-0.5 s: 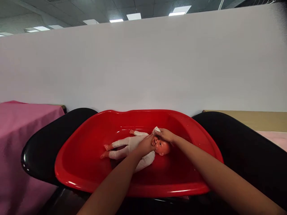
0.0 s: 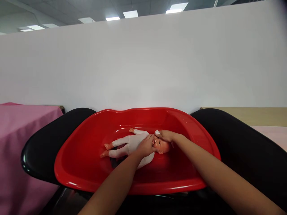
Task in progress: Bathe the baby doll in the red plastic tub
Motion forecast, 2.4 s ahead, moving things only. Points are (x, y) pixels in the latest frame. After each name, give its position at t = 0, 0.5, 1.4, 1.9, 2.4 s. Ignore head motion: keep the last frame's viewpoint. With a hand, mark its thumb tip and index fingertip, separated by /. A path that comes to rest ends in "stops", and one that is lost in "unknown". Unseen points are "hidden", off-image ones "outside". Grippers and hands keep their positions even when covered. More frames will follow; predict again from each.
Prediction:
white washcloth: (157, 133) (153, 134) (157, 131) (160, 141) (164, 152)
right hand: (153, 134)/(158, 139) (150, 134)/(151, 139) (154, 130)/(155, 136) unknown

